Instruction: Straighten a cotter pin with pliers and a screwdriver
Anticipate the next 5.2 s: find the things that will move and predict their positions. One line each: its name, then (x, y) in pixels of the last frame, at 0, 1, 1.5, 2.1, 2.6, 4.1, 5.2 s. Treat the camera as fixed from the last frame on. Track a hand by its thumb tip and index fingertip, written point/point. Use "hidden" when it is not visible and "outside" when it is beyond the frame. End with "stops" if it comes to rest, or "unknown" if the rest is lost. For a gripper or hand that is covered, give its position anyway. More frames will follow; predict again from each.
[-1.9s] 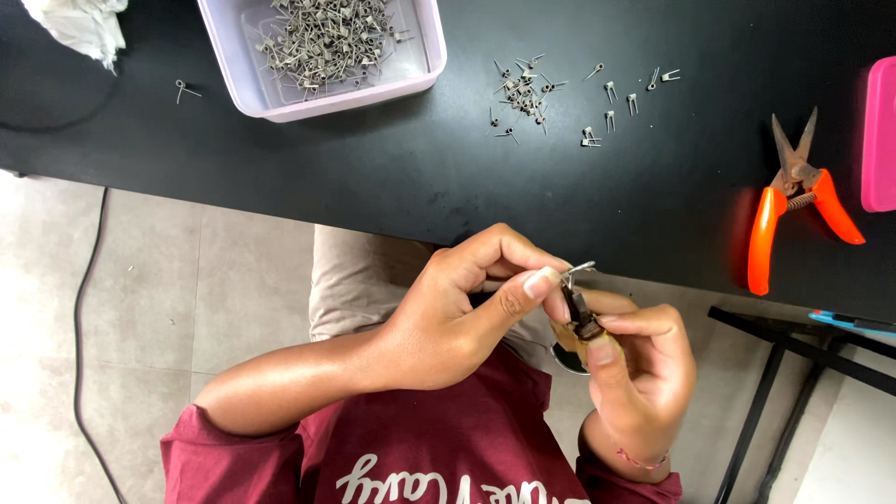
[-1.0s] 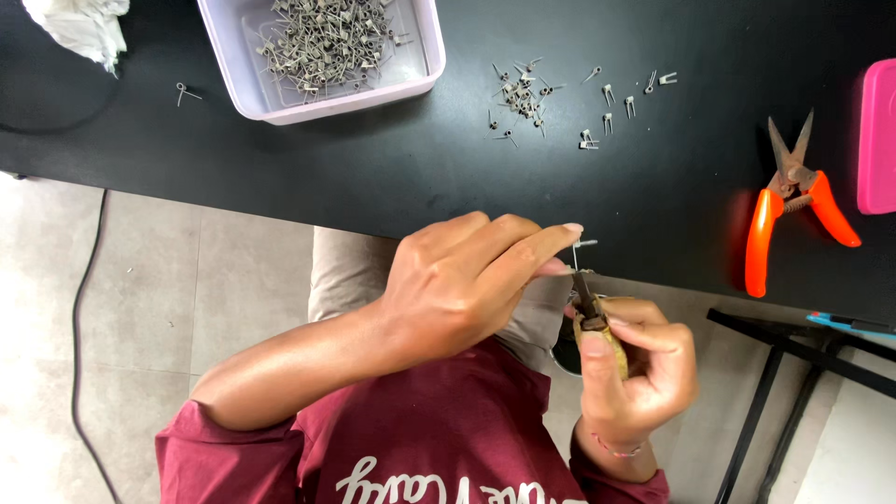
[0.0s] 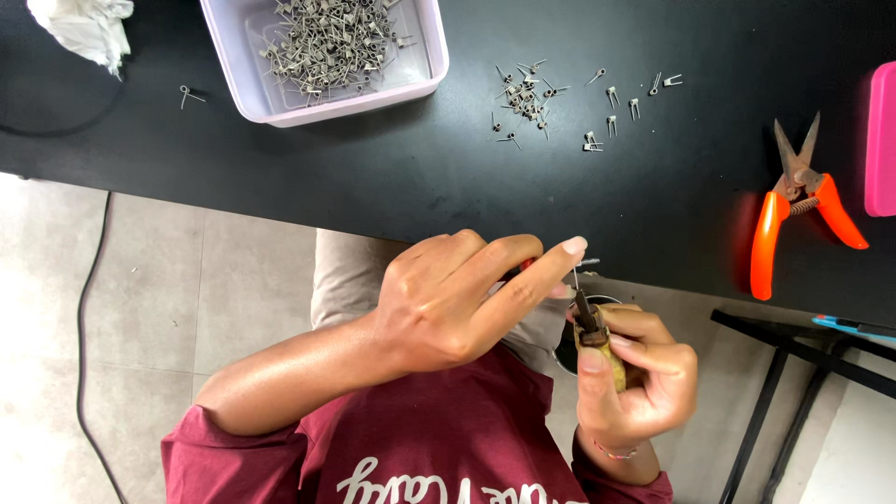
pliers with yellow taped handles: (592, 335) (602, 371) (601, 353) (600, 365) (598, 336) (602, 335) (603, 341)
red and black screwdriver: (529, 265) (522, 292) (559, 314) (539, 319) (560, 292) (534, 285) (520, 286)
small coiled metal pin: (575, 272) (573, 307) (578, 310) (580, 320) (570, 293) (587, 289) (585, 286)
left hand: (566, 274)/(575, 240) (552, 291)/(568, 282) (543, 303)/(579, 290) (558, 346)/(560, 312) (541, 285)/(571, 289) (576, 310)/(584, 264) (566, 289)/(581, 235)
right hand: (586, 354)/(624, 353) (597, 389)/(633, 381) (600, 371)/(631, 354) (599, 380)/(629, 368) (595, 353)/(625, 342) (601, 354)/(632, 347) (602, 359)/(632, 353)

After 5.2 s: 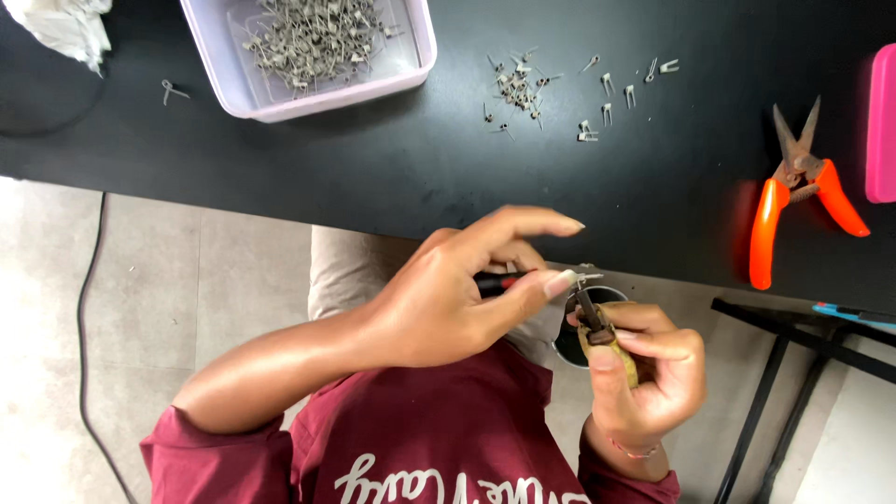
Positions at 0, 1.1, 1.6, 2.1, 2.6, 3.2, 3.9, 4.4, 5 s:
pliers with yellow taped handles: (599, 335) (599, 368) (614, 361) (579, 378) (581, 364) (602, 329) (588, 374) (592, 363) (589, 361)
red and black screwdriver: (512, 281) (532, 297) (516, 304) (499, 311) (481, 319) (501, 321) (494, 321) (512, 306) (521, 299)
small coiled metal pin: (580, 280) (587, 317) (578, 356) (534, 363) (530, 354) (541, 345) (575, 341) (583, 315) hidden
left hand: (560, 284)/(574, 228) (565, 289)/(553, 300) (554, 353)/(552, 341) (522, 333)/(517, 344) (520, 329)/(523, 343) (516, 336)/(538, 276) (550, 327)/(554, 336) (572, 310)/(565, 318) (574, 300)/(567, 305)
right hand: (598, 354)/(628, 347) (616, 385)/(631, 369) (628, 378)/(644, 354) (581, 406)/(603, 388) (577, 391)/(606, 374) (605, 342)/(624, 334) (594, 400)/(617, 375) (601, 387)/(629, 372) (597, 379)/(624, 367)

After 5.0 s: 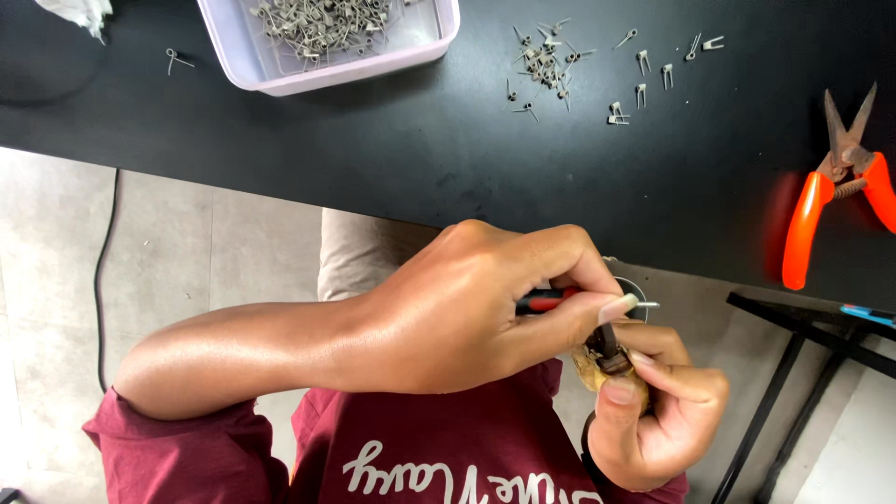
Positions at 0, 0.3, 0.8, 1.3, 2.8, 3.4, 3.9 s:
pliers with yellow taped handles: (613, 363) (622, 360) (619, 359) (648, 381) (653, 465) (647, 420) (654, 408)
red and black screwdriver: (550, 300) (547, 307) (551, 307) (499, 344) (534, 366) (531, 339) (527, 347)
small coiled metal pin: hidden hidden hidden hidden (581, 433) (579, 384) (574, 393)
left hand: (611, 305)/(600, 308) (620, 315)/(615, 311) (605, 314)/(602, 316) (549, 403)/(595, 357) (578, 424)/(589, 417) (570, 388)/(599, 380) (567, 384)/(587, 383)
right hand: (622, 383)/(650, 371) (625, 385)/(657, 377) (629, 384)/(655, 367) (703, 401)/(690, 360) (596, 433)/(636, 438) (590, 396)/(626, 398) (585, 394)/(614, 383)

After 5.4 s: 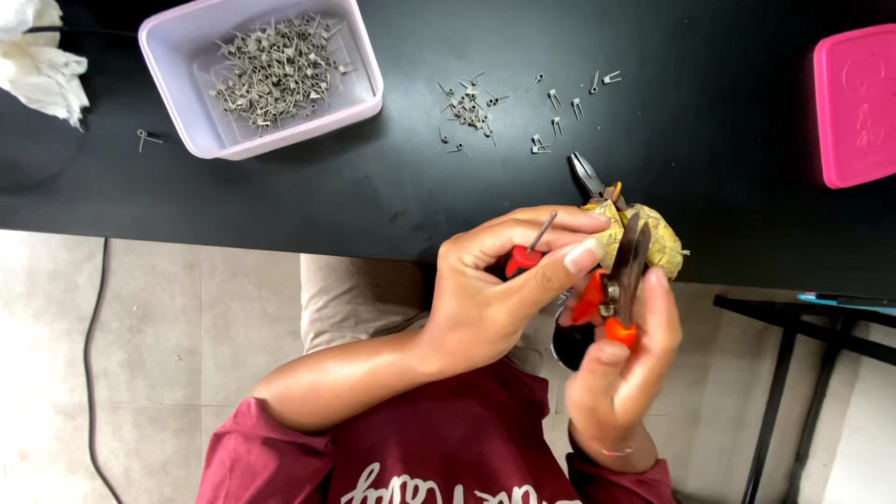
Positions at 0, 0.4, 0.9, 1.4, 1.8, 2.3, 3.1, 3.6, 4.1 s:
red and black screwdriver: (524, 260) (520, 258) (518, 260) (519, 255) (492, 239) (461, 222) (418, 288) stops
orange-handled snips: (616, 293) (590, 300) (589, 303) (586, 308) (768, 258) (743, 182) stops
small coiled metal pin: hidden (603, 254) (606, 255) hidden hidden hidden (491, 207) (491, 207) (521, 291)
left hand: (580, 255)/(589, 253) (580, 246)/(581, 259) (581, 250)/(584, 261) (584, 245)/(584, 262) (494, 241)/(532, 222) (485, 212)/(493, 176) (444, 256)/(462, 251) (454, 255)/(467, 245) (453, 259)/(466, 248)
right hand: (609, 345)/(652, 279) (583, 344)/(616, 296) (589, 348)/(616, 298) (602, 352)/(630, 294) (756, 272)/(839, 235) (763, 203)/(787, 159) (506, 240)/(495, 218) (503, 217)/(502, 192) (508, 286)/(519, 286)

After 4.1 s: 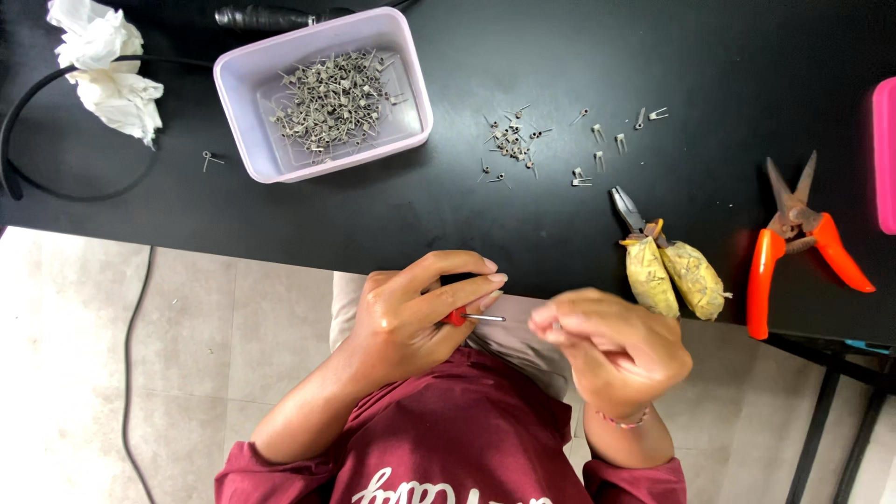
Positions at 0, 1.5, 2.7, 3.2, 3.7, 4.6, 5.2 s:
red and black screwdriver: (456, 316) (457, 317) (459, 325) (444, 306) (449, 307) (453, 303) (510, 369)
small coiled metal pin: (554, 328) (558, 378) (623, 149) stops
small coiled metal pin: (484, 167) (484, 167) (484, 167) (484, 167) (505, 191) (542, 236) (583, 362)
left hand: (488, 292)/(502, 284) (483, 287)/(498, 282) (483, 292)/(499, 293) (467, 282)/(482, 279) (462, 284)/(485, 281) (474, 282)/(492, 277) (515, 378)/(531, 359)
right hand: (541, 323)/(553, 324) (534, 368)/(562, 356) (650, 234)/(646, 219) (522, 194)/(513, 173) (504, 195)/(476, 168) (547, 238)/(544, 240) (582, 376)/(589, 363)

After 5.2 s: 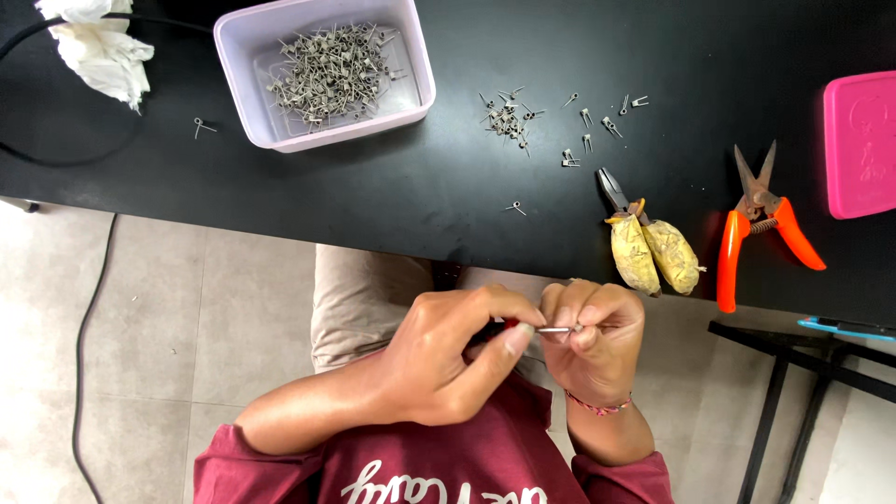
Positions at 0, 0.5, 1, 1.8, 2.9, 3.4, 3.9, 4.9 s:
pliers with yellow taped handles: (636, 230) (636, 230) (636, 230) (604, 326) (567, 314) (572, 329) (562, 322) (564, 327)
red and black screwdriver: (515, 326) (526, 340) (501, 295) (515, 276) (502, 258) (486, 282) (503, 281) (506, 285)
small coiled metal pin: (577, 328) (582, 341) (568, 307) (567, 278) hidden (539, 279) (543, 272) (546, 279)
left hand: (521, 333)/(534, 316) (539, 343)/(548, 333) (548, 306)/(564, 295) (555, 269)/(553, 283) (496, 249)/(556, 241) (527, 273)/(530, 285) (518, 274)/(531, 275) (523, 277)/(536, 285)
right hand: (579, 337)/(584, 325) (573, 352)/(613, 351) (620, 297)/(622, 307) (628, 339)/(637, 314) (572, 331)/(591, 325) (602, 340)/(597, 326) (573, 339)/(589, 333) (577, 340)/(589, 331)

